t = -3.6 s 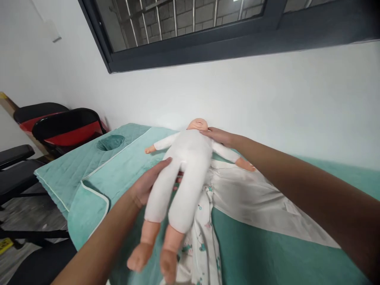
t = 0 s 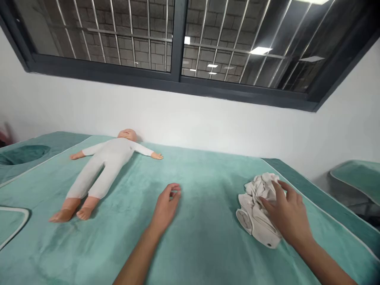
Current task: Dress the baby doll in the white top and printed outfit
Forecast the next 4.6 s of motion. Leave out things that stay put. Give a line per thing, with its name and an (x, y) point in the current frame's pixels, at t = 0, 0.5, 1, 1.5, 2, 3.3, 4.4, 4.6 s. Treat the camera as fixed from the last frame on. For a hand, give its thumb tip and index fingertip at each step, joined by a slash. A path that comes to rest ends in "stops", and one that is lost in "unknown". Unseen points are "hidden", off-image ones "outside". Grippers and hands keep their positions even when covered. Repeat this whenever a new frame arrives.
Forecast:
white long-sleeved baby top: (258, 210) (259, 210) (182, 184) (183, 185) (182, 189) outside (195, 217) (192, 231)
printed baby pants: (129, 198) (129, 198) (129, 198) (238, 231) (275, 214) stops
left hand: (180, 191)/(181, 187) (168, 182)/(168, 180) (166, 185)/(170, 182) (154, 180)/(157, 179) (151, 189)/(154, 188) (178, 230)/(179, 230) (122, 182)/(136, 172) (125, 186)/(131, 183)
right hand: (262, 195)/(271, 183) (257, 194)/(261, 203) (165, 212)/(158, 209) (241, 198)/(226, 188) (226, 188)/(216, 182) (223, 202)/(211, 198) (245, 178)/(238, 177) (245, 186)/(237, 187)

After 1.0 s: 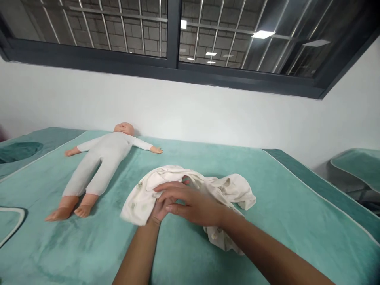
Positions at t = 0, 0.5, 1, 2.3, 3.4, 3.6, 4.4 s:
white long-sleeved baby top: (184, 179) (186, 179) (184, 183) (187, 273) (197, 209) (193, 224) (183, 175)
printed baby pants: (229, 230) (243, 223) (278, 205) stops
left hand: (167, 179)/(171, 177) (154, 175)/(158, 174) (151, 184)/(155, 183) (183, 231)/(183, 230) (116, 180)/(133, 169) (122, 183)/(129, 179) (159, 153)/(157, 149)
right hand: (168, 208)/(160, 206) (245, 191)/(229, 181) (229, 180)/(218, 175) (231, 197)/(217, 194) (253, 171)/(244, 170) (251, 179)/(242, 180) (206, 154)/(205, 150)

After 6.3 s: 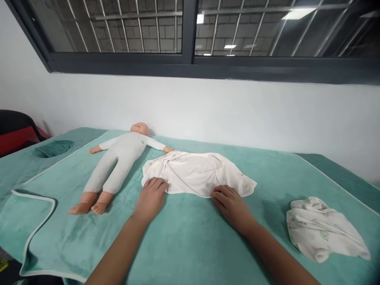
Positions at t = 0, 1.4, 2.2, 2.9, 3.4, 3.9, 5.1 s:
left hand: (160, 191)/(169, 188) (151, 171)/(157, 166) stops
right hand: (214, 198)/(210, 198) (219, 165)/(217, 162) (257, 161)/(257, 161) unknown

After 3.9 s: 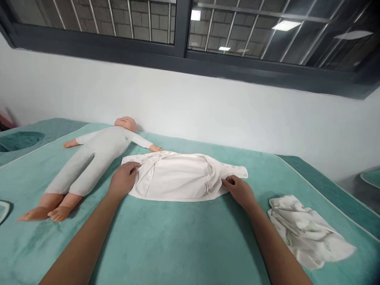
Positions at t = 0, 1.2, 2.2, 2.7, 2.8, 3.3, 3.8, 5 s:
left hand: (135, 170)/(141, 166) (134, 169)/(140, 166) (211, 187)/(210, 192) (213, 187)/(210, 192) (212, 188)/(210, 194) (207, 190)/(209, 187) (221, 197)/(220, 200) (226, 205)/(226, 208)
right hand: (223, 179)/(228, 185) (212, 161)/(211, 153) (217, 162)/(215, 157) (215, 162)/(214, 159) (216, 162)/(215, 159) (216, 164)/(215, 160) (217, 168)/(216, 164) (200, 170)/(197, 163)

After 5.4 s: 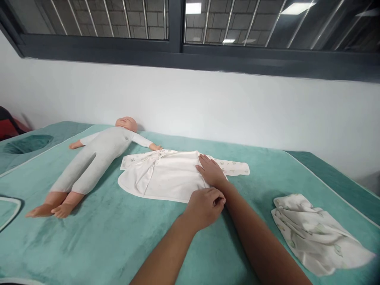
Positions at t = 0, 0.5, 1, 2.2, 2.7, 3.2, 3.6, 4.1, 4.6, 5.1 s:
left hand: (219, 198)/(221, 202) (145, 180)/(145, 175) (141, 184)/(135, 179) (133, 179)/(130, 178) (124, 187)/(123, 175) (147, 187)/(150, 189) (149, 189)/(149, 196) (149, 189)/(149, 197) (156, 195)/(160, 194) (157, 199)/(158, 202)
right hand: (198, 166)/(198, 157) (194, 169)/(194, 159) (156, 158)/(150, 155) (159, 145)/(162, 153) (154, 150)/(158, 150) (154, 149)/(157, 151) (153, 150)/(157, 151) (151, 150)/(153, 152) (149, 152)/(152, 153) (155, 159)/(155, 154)

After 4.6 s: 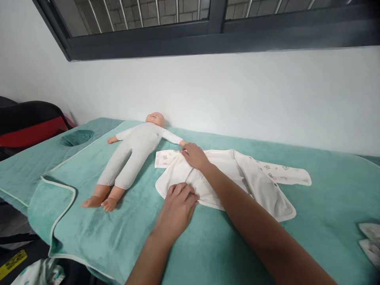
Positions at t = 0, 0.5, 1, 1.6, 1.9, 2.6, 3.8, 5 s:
baby doll with white cloth body: (141, 142) (141, 142) (141, 142) (141, 142) (141, 142) (141, 142) (141, 142) (234, 187)
white long-sleeved baby top: (213, 180) (215, 181) (216, 184) (220, 184) (220, 186) (222, 191) (203, 193) (203, 193)
left hand: (197, 200)/(200, 200) (200, 206)/(200, 210) (201, 211)/(204, 205) (195, 211)/(199, 212) (193, 213)/(197, 217) (200, 214)/(196, 220) (120, 147)/(123, 149) (204, 173)/(205, 180)
right hand: (181, 150)/(183, 152) (191, 160)/(189, 153) (263, 221)/(261, 199) (293, 219)/(278, 213) (293, 227)/(283, 227) (271, 215)/(261, 203) (159, 123)/(168, 123) (206, 151)/(205, 144)

